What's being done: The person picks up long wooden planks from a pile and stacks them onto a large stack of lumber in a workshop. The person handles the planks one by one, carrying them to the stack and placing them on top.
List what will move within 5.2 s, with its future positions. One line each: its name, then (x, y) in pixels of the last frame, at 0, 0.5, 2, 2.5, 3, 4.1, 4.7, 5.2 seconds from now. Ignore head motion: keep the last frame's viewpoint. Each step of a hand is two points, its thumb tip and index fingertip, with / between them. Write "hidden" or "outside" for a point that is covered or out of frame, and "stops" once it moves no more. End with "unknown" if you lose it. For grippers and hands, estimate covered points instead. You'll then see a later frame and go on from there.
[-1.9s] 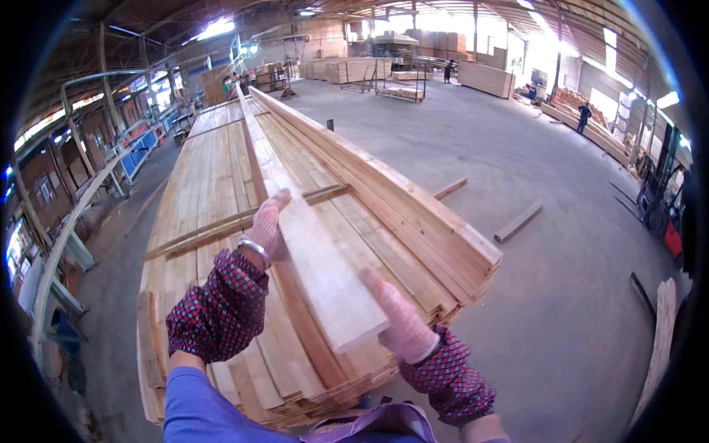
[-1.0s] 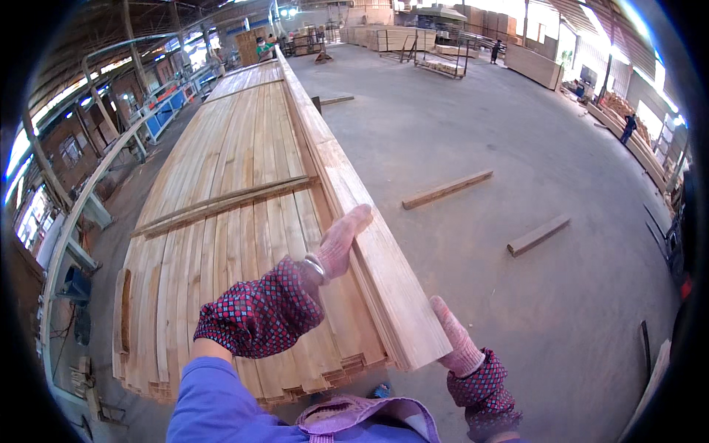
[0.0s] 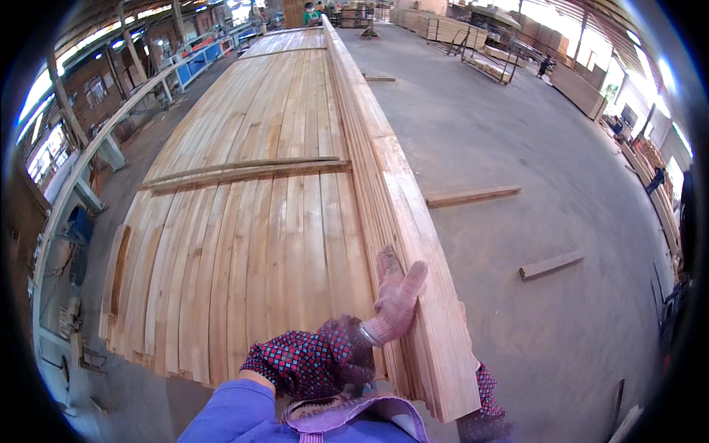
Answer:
bundle of long pale wooden planks: (390, 177) (402, 178) (359, 148) (359, 148) hidden hidden hidden hidden
left hand: (418, 271)/(403, 253) (405, 317)/(399, 302) (360, 376)/(356, 346) (186, 406)/(183, 397) (158, 431)/(163, 432) (84, 347)/(87, 348) (70, 306)/(73, 310) (54, 267)/(51, 265)
right hand: (458, 305)/(422, 307) (469, 308)/(433, 313) (494, 331)/(487, 312) (312, 405)/(315, 400) (193, 376)/(198, 381) (126, 330)/(128, 330) (80, 287)/(84, 286) (83, 269)/(86, 271)

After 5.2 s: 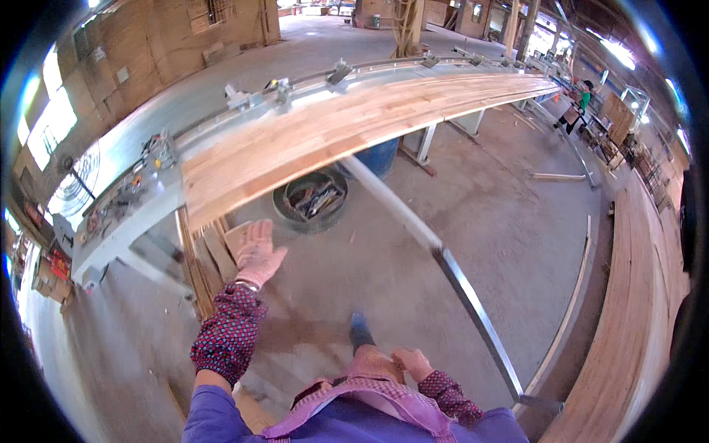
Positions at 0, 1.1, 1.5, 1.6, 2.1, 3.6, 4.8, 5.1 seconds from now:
bundle of long pale wooden planks: (360, 120) (355, 113) (356, 112) (358, 116) (352, 109) (337, 108) (385, 209) (393, 238)
left hand: (280, 251)/(263, 225) (243, 200)/(247, 185) (256, 185)/(262, 178) (253, 186)/(258, 169) (250, 199)/(257, 201) (234, 202)/(241, 203) (298, 266)/(312, 292) (330, 285)/(338, 302)
right hand: (392, 356)/(391, 355) (304, 181)/(305, 191) (298, 177)/(310, 191) (297, 178)/(309, 192) (297, 178)/(308, 191) (302, 175)/(313, 191) (276, 301)/(310, 318) (276, 332)/(301, 330)

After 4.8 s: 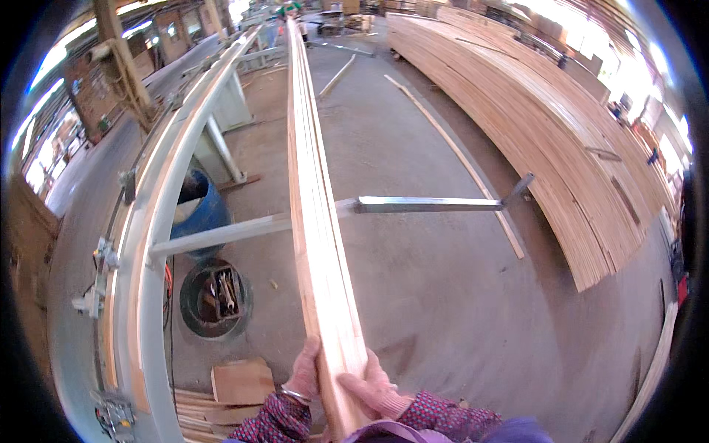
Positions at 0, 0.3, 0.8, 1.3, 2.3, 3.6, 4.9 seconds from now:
bundle of long pale wooden planks: (317, 216) (341, 221) (490, 200) (598, 196) (645, 185) (656, 186) (663, 166)
left hand: (311, 337)/(336, 335) (346, 313)/(361, 314) (479, 254)/(473, 253) (590, 218)/(577, 220) (639, 194)/(633, 195) (652, 189)/(649, 190) (665, 170)/(662, 166)
right hand: (340, 373)/(363, 348) (376, 382)/(373, 360) (515, 322)/(477, 332) (613, 272)/(589, 277) (652, 226)/(642, 227) (664, 214)/(658, 213) (677, 191)/(671, 188)

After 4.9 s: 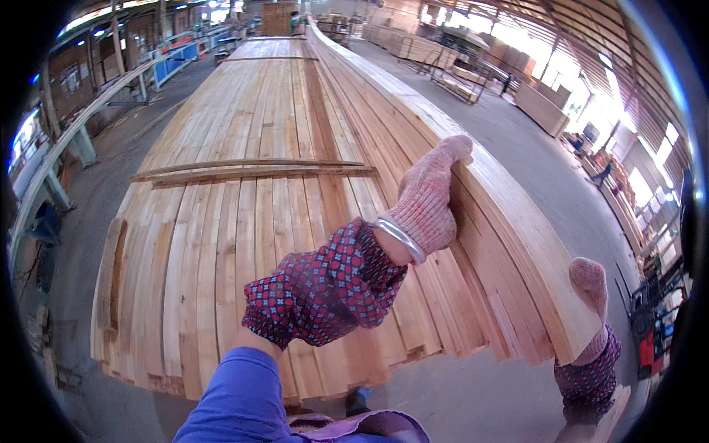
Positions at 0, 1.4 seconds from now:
bundle of long pale wooden planks: (443, 138) (518, 216)
left hand: (463, 158)/(452, 143) (521, 217)/(482, 213)
right hand: (591, 272)/(545, 257) (567, 280)/(549, 283)

